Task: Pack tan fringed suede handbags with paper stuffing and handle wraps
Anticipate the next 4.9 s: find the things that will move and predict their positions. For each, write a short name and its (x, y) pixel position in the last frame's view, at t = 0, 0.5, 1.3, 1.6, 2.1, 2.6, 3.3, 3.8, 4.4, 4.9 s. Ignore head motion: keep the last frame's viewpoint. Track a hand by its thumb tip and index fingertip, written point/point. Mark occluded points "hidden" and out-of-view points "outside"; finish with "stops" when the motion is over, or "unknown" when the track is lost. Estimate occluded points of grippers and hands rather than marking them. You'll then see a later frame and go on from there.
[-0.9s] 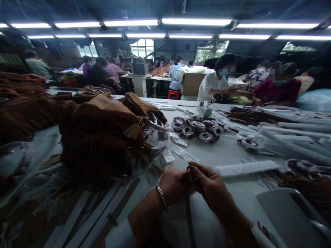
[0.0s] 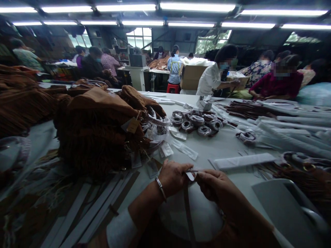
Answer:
left hand: (192, 175)/(194, 167) (191, 174)/(193, 166) (192, 176)/(196, 173) (194, 175)/(196, 174) (193, 174)/(194, 171) (192, 174)/(192, 175) (194, 174)/(191, 164) (184, 157)/(187, 161) (182, 158)/(184, 155) (182, 161)/(180, 153)
right hand: (197, 172)/(200, 184) (194, 188)/(194, 189) (198, 145)/(200, 155) (210, 142)/(208, 150) (251, 140)/(246, 145) (190, 179)/(190, 185) (245, 162)/(251, 161) (192, 193)/(192, 208) (191, 191)/(195, 198) (182, 181)/(182, 178)

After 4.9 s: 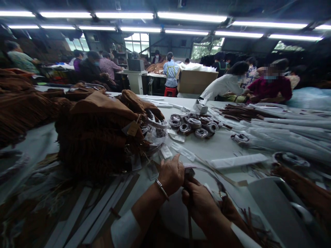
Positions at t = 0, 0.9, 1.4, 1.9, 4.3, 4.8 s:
brown shoulder strap with white paper wrap: (188, 176) (188, 176) (189, 175) (188, 175) (194, 182) (193, 183)
left hand: (181, 162)/(179, 155) (187, 163)/(182, 173) (187, 164)/(183, 175) (188, 167)/(184, 177) (196, 181)/(191, 186) (194, 177)/(187, 184)
right hand: (181, 181)/(182, 179) (184, 179)/(184, 180) (187, 177)/(187, 182) (196, 180)/(192, 180) (191, 172)/(195, 179) (195, 175)/(194, 184)

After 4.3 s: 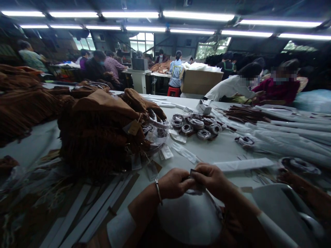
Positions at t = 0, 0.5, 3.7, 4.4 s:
brown shoulder strap with white paper wrap: (194, 185) (193, 186) (220, 228) outside
left hand: (196, 184)/(192, 189) (195, 180)/(187, 187) (228, 241)/(212, 236) outside
right hand: (192, 174)/(196, 182) (196, 178)/(195, 187) outside outside

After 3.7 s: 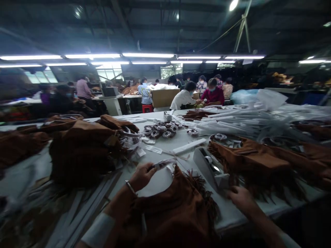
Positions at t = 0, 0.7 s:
brown shoulder strap with white paper wrap: (157, 167) (160, 175)
left hand: (158, 168)/(155, 172) (157, 179)/(157, 184)
right hand: (225, 191)/(227, 196) (158, 179)/(162, 185)

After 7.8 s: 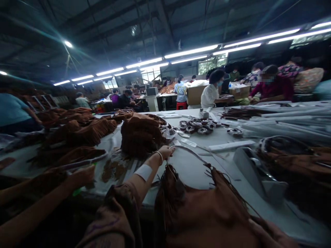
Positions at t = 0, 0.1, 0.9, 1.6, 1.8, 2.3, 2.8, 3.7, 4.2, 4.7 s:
tan fringed suede handbag with white-wrapped handle: hidden (205, 216) (200, 221) (196, 209) (195, 203) (193, 198) (199, 211) (197, 208) (190, 208) (193, 199)

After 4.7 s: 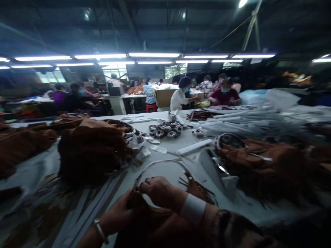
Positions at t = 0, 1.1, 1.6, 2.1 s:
tan fringed suede handbag with white-wrapped handle: (168, 226) (187, 207) (185, 209) (196, 192)
left hand: (143, 204)/(143, 194) (143, 177)/(140, 182) (140, 178)/(137, 175) (155, 167)/(155, 165)
right hand: (150, 194)/(146, 193) (145, 215)/(151, 213) (159, 204)/(159, 195) (254, 139)/(255, 140)

